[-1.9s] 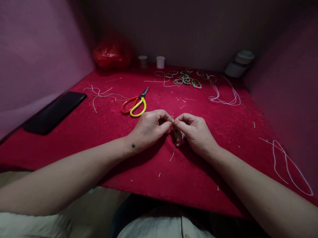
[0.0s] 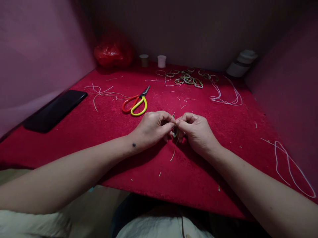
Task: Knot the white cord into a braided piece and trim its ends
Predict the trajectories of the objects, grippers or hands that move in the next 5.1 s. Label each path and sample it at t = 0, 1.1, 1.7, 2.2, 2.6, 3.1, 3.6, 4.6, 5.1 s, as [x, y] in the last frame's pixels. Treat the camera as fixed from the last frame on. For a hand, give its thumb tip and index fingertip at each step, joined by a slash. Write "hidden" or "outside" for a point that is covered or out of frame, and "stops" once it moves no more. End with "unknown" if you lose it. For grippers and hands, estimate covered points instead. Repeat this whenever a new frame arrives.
right hand: [175, 122]/[181, 127] [175, 124]/[181, 128] [176, 122]/[179, 126] [176, 122]/[181, 127] [175, 121]/[179, 128] [175, 119]/[177, 126] [176, 121]/[180, 127] [175, 120]/[176, 124] [175, 120]/[175, 123]

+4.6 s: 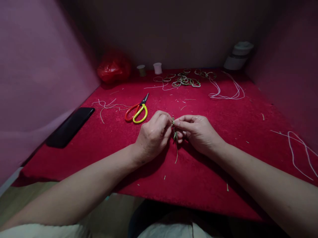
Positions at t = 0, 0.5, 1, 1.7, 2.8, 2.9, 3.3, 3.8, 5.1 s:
left hand: [169, 125]/[172, 129] [170, 125]/[172, 129] [169, 124]/[171, 128] [170, 125]/[172, 129] [171, 126]/[173, 126] [171, 128]/[173, 126] [170, 122]/[169, 120] [174, 121]/[175, 129] [172, 124]/[174, 127]

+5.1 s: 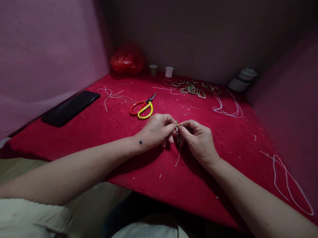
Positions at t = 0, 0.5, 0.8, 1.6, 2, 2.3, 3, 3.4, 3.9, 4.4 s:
right hand: [178, 127]/[177, 129] [178, 127]/[179, 132] [179, 126]/[179, 131] [180, 126]/[180, 130] [180, 125]/[182, 128] [180, 126]/[180, 129] [179, 125]/[180, 130] [178, 125]/[179, 130] [180, 128]/[184, 125] [179, 129]/[183, 125]

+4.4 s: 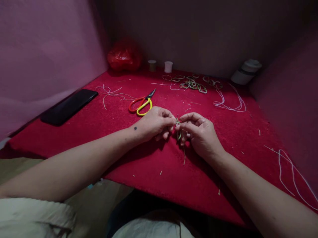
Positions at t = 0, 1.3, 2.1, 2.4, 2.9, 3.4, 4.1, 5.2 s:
right hand: [179, 125]/[183, 121] [176, 124]/[179, 128] [178, 122]/[182, 125] [179, 120]/[182, 124] [178, 121]/[179, 125] [179, 121]/[181, 124] [179, 121]/[181, 124] [179, 123]/[177, 122]

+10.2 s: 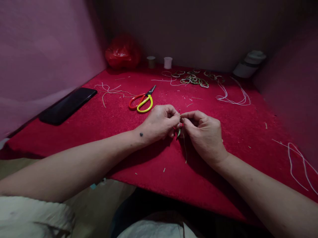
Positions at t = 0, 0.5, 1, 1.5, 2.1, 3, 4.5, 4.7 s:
right hand: [184, 119]/[179, 118] [183, 119]/[180, 120] [182, 119]/[178, 120] [182, 119]/[180, 123] stops

